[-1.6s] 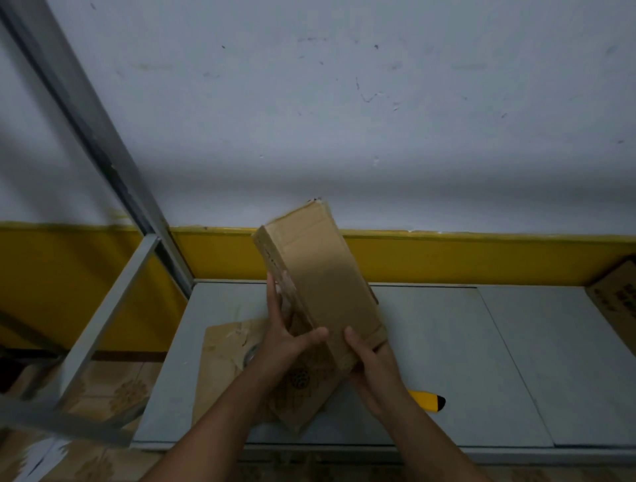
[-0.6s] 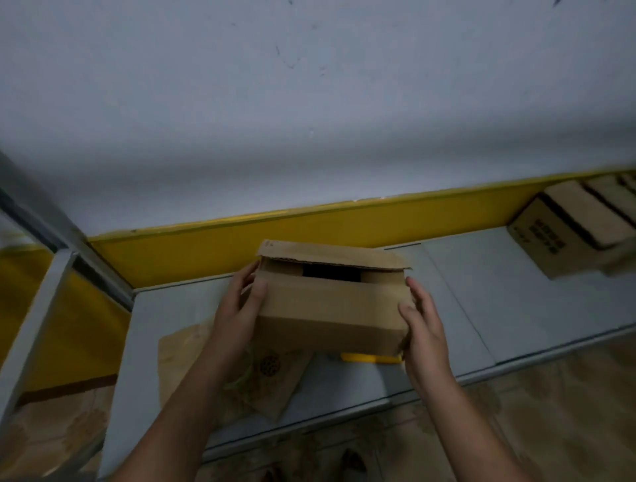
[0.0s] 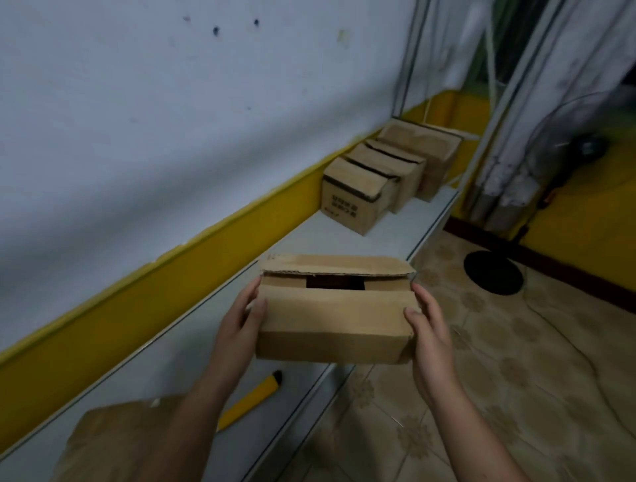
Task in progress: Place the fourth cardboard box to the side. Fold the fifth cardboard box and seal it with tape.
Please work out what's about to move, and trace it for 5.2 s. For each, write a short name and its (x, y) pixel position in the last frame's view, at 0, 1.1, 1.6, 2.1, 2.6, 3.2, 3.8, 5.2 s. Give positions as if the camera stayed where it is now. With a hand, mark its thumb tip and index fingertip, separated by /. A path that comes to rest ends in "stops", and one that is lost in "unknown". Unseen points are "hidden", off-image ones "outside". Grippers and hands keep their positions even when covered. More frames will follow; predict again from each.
plain brown cardboard box: (336, 310) (442, 196) (390, 206) (328, 227) (323, 233) (326, 226) stops
left hand: (258, 298)/(260, 274) (422, 147)/(409, 153) (368, 159)/(367, 159) (350, 210)/(336, 214) (333, 224)/(322, 228) (347, 260)/(308, 274) outside outside
right hand: (407, 308)/(411, 284) (523, 177)/(515, 171) (468, 173)/(445, 183) (377, 220)/(370, 227) (361, 233)/(359, 240) (368, 250)/(330, 236) outside outside

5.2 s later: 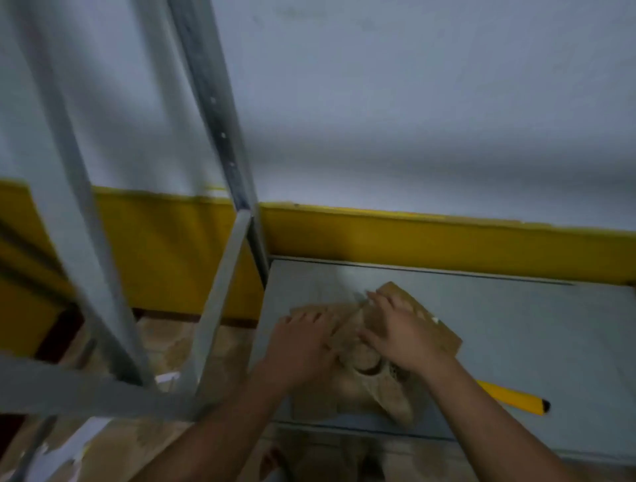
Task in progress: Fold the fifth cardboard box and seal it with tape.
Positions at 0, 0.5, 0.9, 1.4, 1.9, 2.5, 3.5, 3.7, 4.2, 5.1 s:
lattice-patterned cardboard box: (399, 353) (400, 341) (393, 360) (389, 358) (398, 347) (394, 306) (371, 338) (372, 339) (370, 324) (358, 334)
roll of clear tape with green print: (366, 358) (376, 358) (390, 306) (345, 289) stops
left hand: (339, 344)/(333, 310) (345, 342)/(346, 338) (355, 343)/(352, 338) (355, 351)/(349, 342) (352, 342)/(348, 338) (357, 324)/(349, 298) (334, 309)/(322, 265) (333, 308)/(325, 266) (345, 339)/(342, 291) (322, 316)/(330, 299)
right hand: (354, 328)/(368, 290) (391, 362)/(389, 369) (408, 312)/(412, 323) (386, 289)/(380, 287) (448, 320)/(453, 305) (431, 343)/(449, 284) (425, 333)/(422, 301) (426, 328)/(419, 305) (426, 337)/(425, 327) (377, 360)/(374, 361)

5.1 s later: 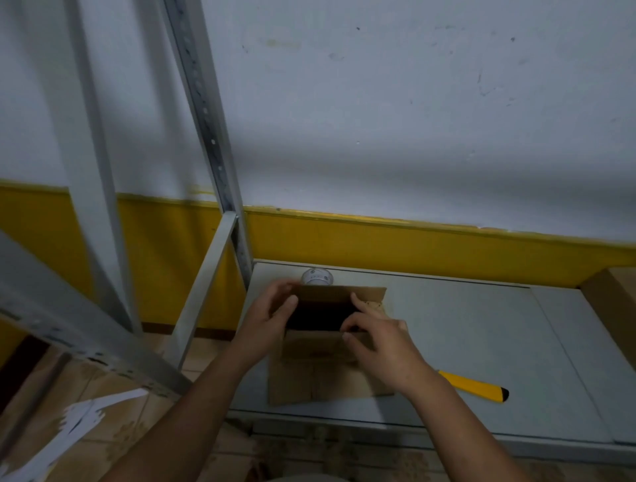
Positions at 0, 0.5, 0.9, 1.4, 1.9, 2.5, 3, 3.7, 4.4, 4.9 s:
lattice-patterned cardboard box: (331, 323) (326, 325) (329, 321) (328, 323) (332, 327) (331, 326) (333, 322) (339, 297) (335, 322) (335, 323)
left hand: (295, 298)/(303, 283) (302, 309)/(307, 300) (294, 306)/(302, 291) (292, 311)/(303, 295) (295, 301)/(308, 303) (300, 313)/(309, 299) (302, 315)/(302, 302) (311, 346)/(307, 306) (301, 338)/(286, 339) (301, 308)/(298, 288)
right hand: (344, 335)/(341, 336) (347, 325)/(341, 324) (366, 319)/(364, 299) (369, 318)/(375, 295) (375, 315)/(379, 296) (370, 307)/(369, 298) (378, 314)/(377, 296) (373, 321)/(384, 317) (355, 371)/(362, 327) (360, 349)/(357, 315)

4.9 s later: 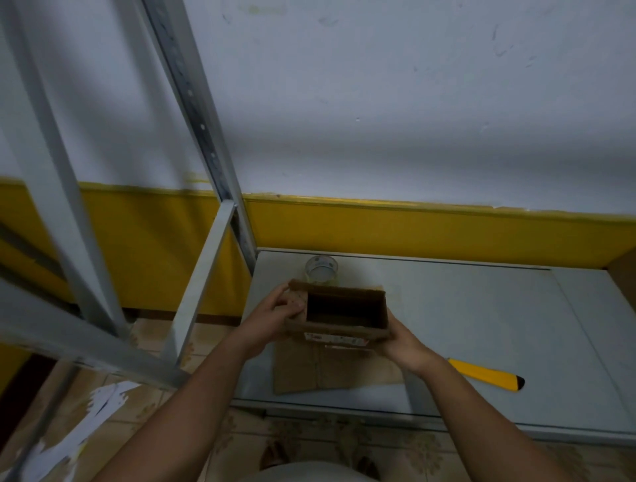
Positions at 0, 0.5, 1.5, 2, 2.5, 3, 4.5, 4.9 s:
lattice-patterned cardboard box: (338, 313) (338, 312) (341, 314) (342, 314) (367, 304) (395, 269) (392, 248) (392, 248)
roll of clear tape with green print: (321, 268) (321, 268) (321, 268) (321, 268) (321, 268) (321, 268) (324, 270) (330, 281)
left hand: (303, 299)/(299, 278) (303, 299)/(310, 284) (300, 292)/(297, 272) (302, 292)/(302, 273) (328, 284)/(327, 271) (363, 242)/(355, 232) (317, 283)/(317, 279) (311, 305)/(317, 291)
right hand: (365, 340)/(362, 304) (373, 307)/(372, 291) (369, 303)/(369, 286) (371, 300)/(368, 289) (398, 296)/(400, 279) (424, 249)/(433, 240) (397, 290)/(395, 297) (339, 296)/(348, 253)

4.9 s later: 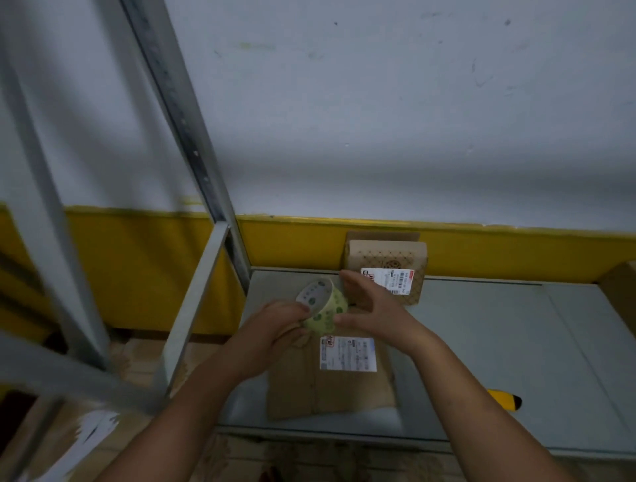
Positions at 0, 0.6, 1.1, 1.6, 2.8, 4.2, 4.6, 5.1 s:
roll of clear tape with green print: (322, 305) (310, 307) (340, 328) (324, 313) (320, 319) (314, 309) (321, 316) (320, 333)
left hand: (304, 328)/(310, 314) (303, 334)/(308, 318) (319, 347)/(330, 328) (329, 320)/(335, 320) (333, 348)/(337, 315) (330, 339)/(336, 320) (333, 353)/(332, 335) (338, 366)/(341, 341)
right hand: (331, 320)/(340, 275) (330, 300)/(329, 286) (346, 293)/(332, 306) (326, 307)/(326, 291) (317, 338)/(325, 294) (317, 338)/(333, 294) (309, 342)/(323, 295) (335, 322)/(336, 311)

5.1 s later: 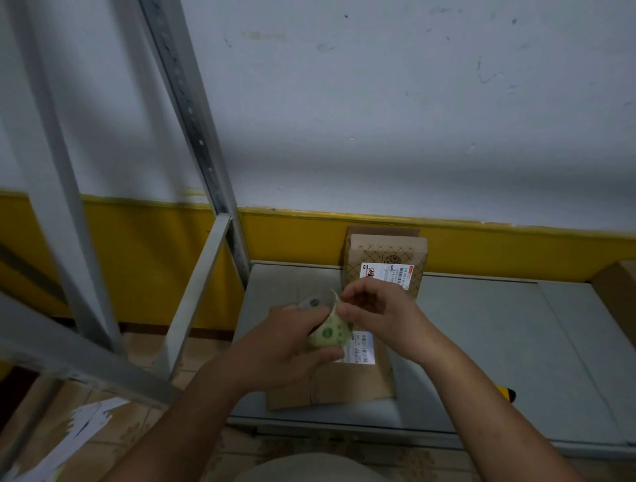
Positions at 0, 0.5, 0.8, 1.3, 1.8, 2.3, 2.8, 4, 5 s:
roll of clear tape with green print: (326, 319) (323, 325) (321, 321) (322, 315) (326, 320) (317, 307) (316, 306) (313, 300) (310, 298)
left hand: (342, 353)/(345, 329) (332, 370)/(341, 306) (343, 359)/(341, 325) (335, 342)/(340, 326) (337, 359)/(346, 318) (341, 343)/(343, 319) (338, 340)/(345, 319) (343, 326)/(346, 312) (340, 322)/(345, 299)
right hand: (339, 310)/(340, 300) (333, 306)/(337, 301) (337, 308)/(335, 309) (340, 300)/(337, 302) (345, 295)/(339, 298) (338, 304)/(335, 298) (339, 307)/(333, 303) (342, 300)/(336, 295) (345, 302)/(343, 294)

